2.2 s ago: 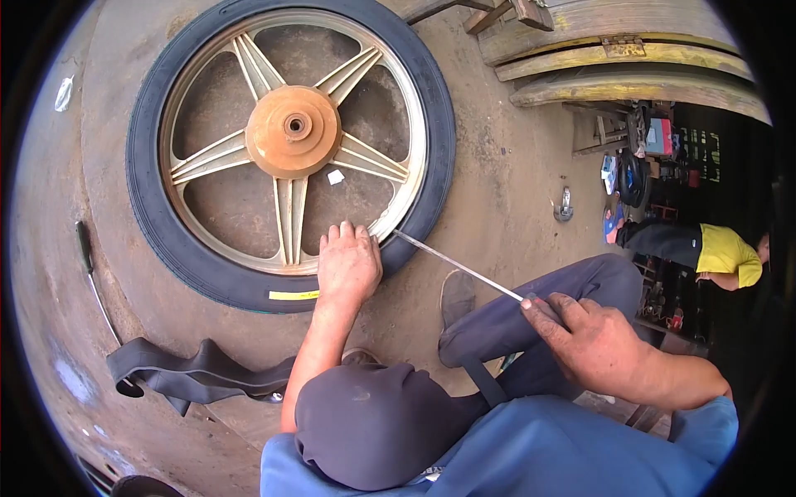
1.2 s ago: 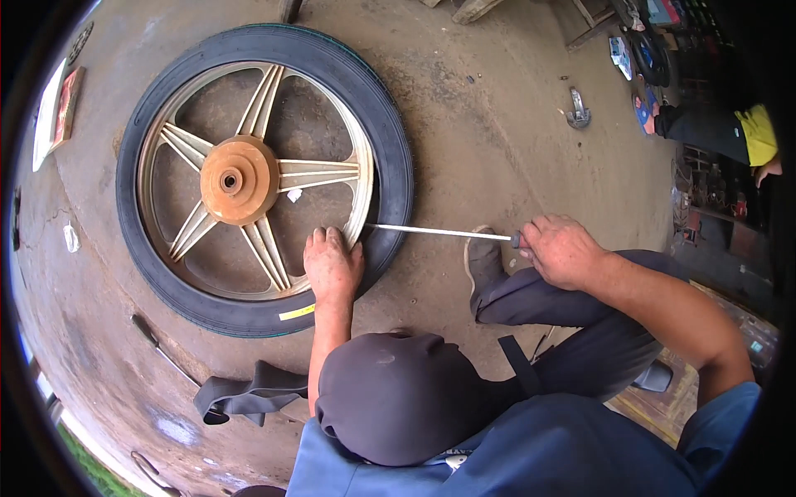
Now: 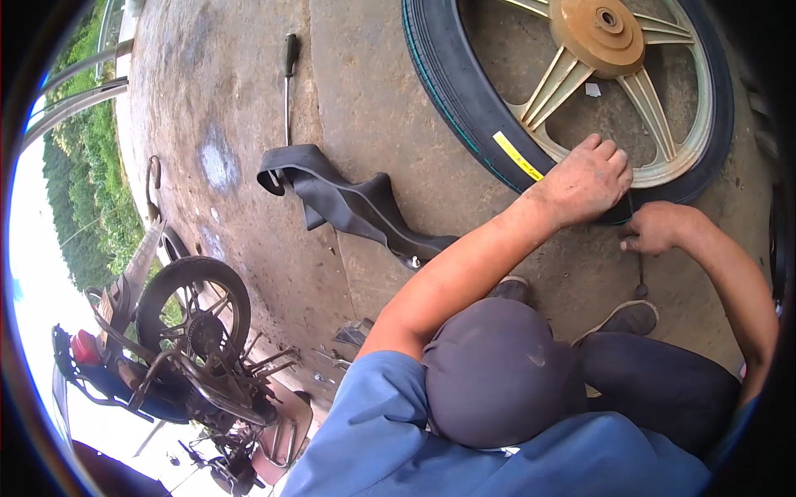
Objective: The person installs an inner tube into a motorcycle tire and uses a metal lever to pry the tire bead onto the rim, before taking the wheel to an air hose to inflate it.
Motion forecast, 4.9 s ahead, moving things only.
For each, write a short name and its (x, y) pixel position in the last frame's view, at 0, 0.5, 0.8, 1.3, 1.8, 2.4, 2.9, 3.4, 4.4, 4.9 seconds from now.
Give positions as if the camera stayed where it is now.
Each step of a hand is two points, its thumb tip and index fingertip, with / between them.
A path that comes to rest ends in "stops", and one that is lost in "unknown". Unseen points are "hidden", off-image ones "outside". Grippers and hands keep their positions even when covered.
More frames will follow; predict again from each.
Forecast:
black rubber inner tube: (348, 205) (343, 215) (354, 220) (131, 124) hidden (587, 214) (575, 203) (669, 229) (527, 43) (646, 224)
metal tire lever with knob handle: (637, 248) (642, 270) stops
left hand: (612, 189)/(610, 178) (410, 269)/(399, 240) (415, 262)/(401, 248) (273, 381)/(289, 293) unknown
right hand: (624, 256)/(630, 247) (582, 275)/(595, 270) (493, 268)/(507, 270) unknown

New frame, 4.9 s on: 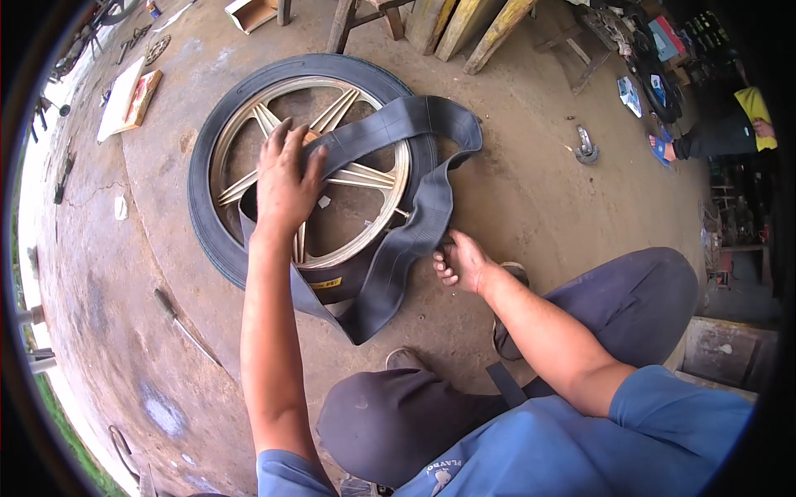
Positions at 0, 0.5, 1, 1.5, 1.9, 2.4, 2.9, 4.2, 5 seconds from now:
black rubber inner tube: (404, 236) (399, 272) (354, 278) (312, 284) (314, 284) (347, 142) (329, 141) (293, 148) (292, 147)
left hand: (322, 152)/(301, 125) (254, 281)/(247, 274) (162, 247)/(147, 241) (388, 245)/(365, 231) (394, 238)/(371, 231) (390, 233)/(371, 235) stops
right hand: (445, 235)/(440, 256) (423, 220)/(418, 225) (402, 241)/(411, 258) (407, 233)/(408, 243) (400, 227)/(397, 231) (498, 127)/(498, 119) (493, 120)/(490, 116) (381, 210)/(373, 205) (383, 211)/(379, 213)

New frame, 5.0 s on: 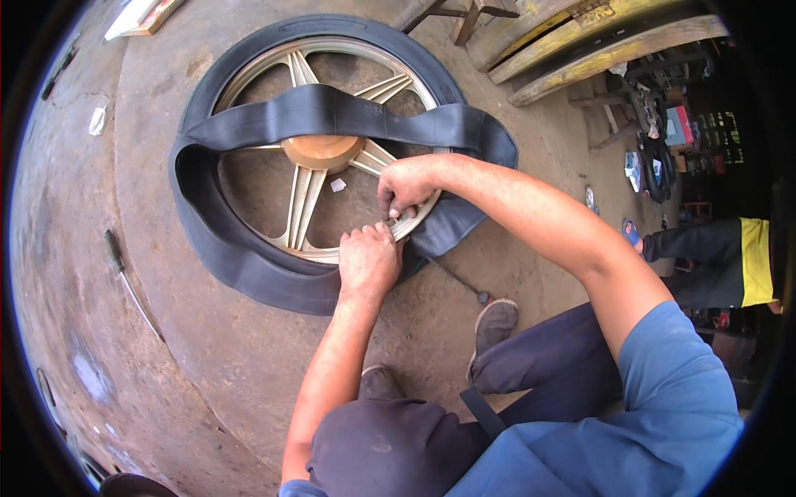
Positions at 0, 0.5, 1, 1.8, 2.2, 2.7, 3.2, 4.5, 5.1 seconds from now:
black rubber inner tube: (317, 112) (315, 111) (320, 107) (322, 114) (319, 106) (312, 108) (312, 112) (340, 110) (314, 105)
metal tire lever with knob handle: (458, 278) (458, 278) (458, 278) (458, 278) (458, 278) (458, 278) (458, 278) (470, 262) (442, 280)
right hand: (397, 214)/(388, 215) (390, 217)/(396, 209) (395, 195)/(386, 194) (383, 206)/(385, 199) (381, 209)/(376, 198) (386, 203)/(385, 197) (384, 201)/(384, 189) (505, 287)/(501, 274) (525, 242)/(516, 226)

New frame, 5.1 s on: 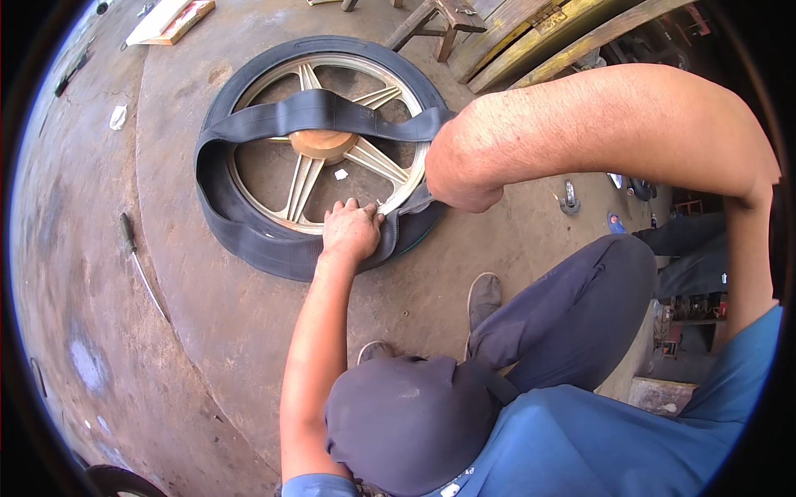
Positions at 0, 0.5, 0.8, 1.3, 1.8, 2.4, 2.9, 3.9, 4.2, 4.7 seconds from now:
motorcycle wheel with black tire: (323, 145) (323, 145) (323, 145) (323, 145) (323, 145) (323, 145) (323, 145) (326, 161) (331, 158) (338, 148)
black rubber inner tube: (317, 111) (320, 107) (328, 103) (324, 117) (345, 135) (345, 135) (347, 141) (323, 130) (330, 127) (340, 133)
metal tire lever with knob handle: (417, 206) (419, 185) (464, 181) (545, 218) (477, 258) stops
left hand: (380, 216)/(373, 209) (383, 217)/(376, 209) (385, 212)/(378, 205) (378, 226)/(364, 223) (340, 191)/(344, 179) (334, 171)/(352, 160) (339, 168)/(356, 156) (400, 172)/(383, 178) (392, 183)/(390, 184) (398, 181)/(401, 174)
right hand: (489, 185)/(483, 179) (488, 148)/(490, 154) (549, 159)/(549, 162) (597, 233)/(590, 224) (489, 135)/(468, 138) (455, 89)/(428, 97) (467, 130)/(453, 131) (441, 170)/(429, 159) (432, 216)/(436, 201) (442, 206)/(443, 190)

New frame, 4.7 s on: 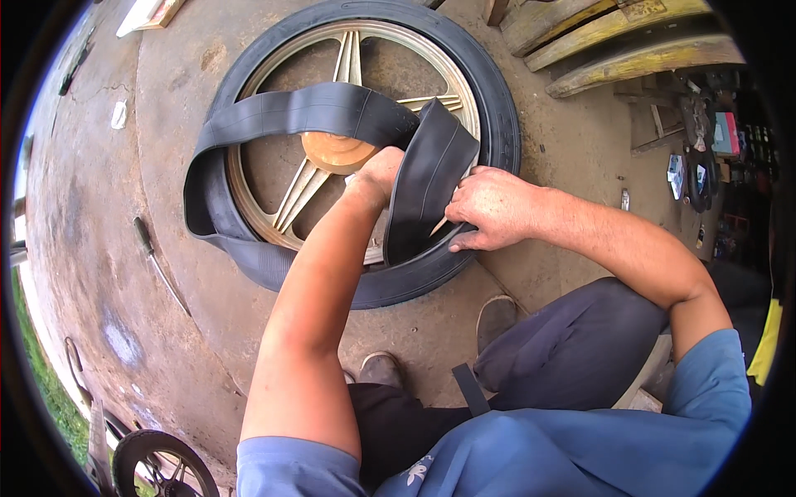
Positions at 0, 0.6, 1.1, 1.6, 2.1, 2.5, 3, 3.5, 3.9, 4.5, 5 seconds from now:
motorcycle wheel with black tire: (351, 149) (351, 143) (354, 156) (347, 156) (350, 157) (360, 156) (341, 185) (334, 174) (334, 174) (334, 174) (325, 173)
black rubber inner tube: (361, 114) (360, 112) (348, 122) (330, 135) (357, 53) (359, 125) (313, 154) (371, 99) (310, 75) (319, 101) (327, 119)
left hand: (424, 180)/(429, 171) (416, 183)/(410, 183) (442, 210)/(429, 203) (422, 265)/(420, 254) (428, 288)/(406, 275) (400, 309)/(386, 287) (342, 326)/(340, 312) (468, 78)/(433, 80) (275, 317)/(244, 304) (393, 221)/(396, 225) (395, 236)/(395, 227)
right hand: (463, 245)/(468, 220) (471, 242)/(468, 217) (459, 253)/(466, 232) (450, 280)/(449, 260) (399, 61)/(405, 59) (440, 34)/(444, 48) (381, 83)/(386, 97) (379, 79)/(381, 85) (392, 40)/(386, 67) (435, 165)/(428, 155) (448, 217)/(442, 201)

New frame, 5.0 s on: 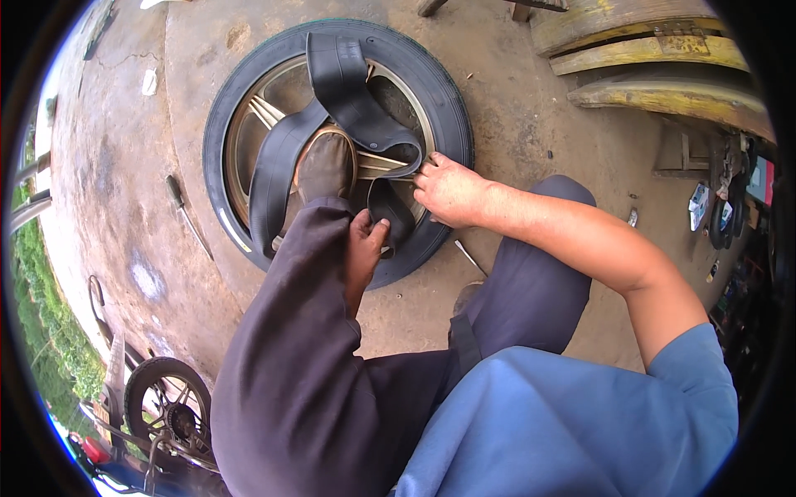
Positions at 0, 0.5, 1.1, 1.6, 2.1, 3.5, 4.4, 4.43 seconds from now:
motorcycle wheel with black tire: (333, 155) (342, 163) (337, 164) (341, 167) (322, 173) (323, 168) stops
black rubber inner tube: (342, 99) (359, 114) (347, 117) (355, 114) (351, 149) (350, 153) (350, 139) (347, 144)
left hand: (385, 220)/(387, 211) (420, 252)/(425, 242) (422, 181)/(413, 194) (446, 251)/(421, 247) (368, 227)/(351, 214) (400, 258)/(395, 253) (407, 165)/(399, 153) (410, 162)/(405, 154)
right hand: (433, 212)/(430, 196) (434, 253)/(437, 245) (433, 248)/(434, 243) (455, 191)/(452, 184) (424, 245)/(414, 222) (413, 256)/(414, 250) (415, 247)/(416, 240) (416, 248)/(417, 241)

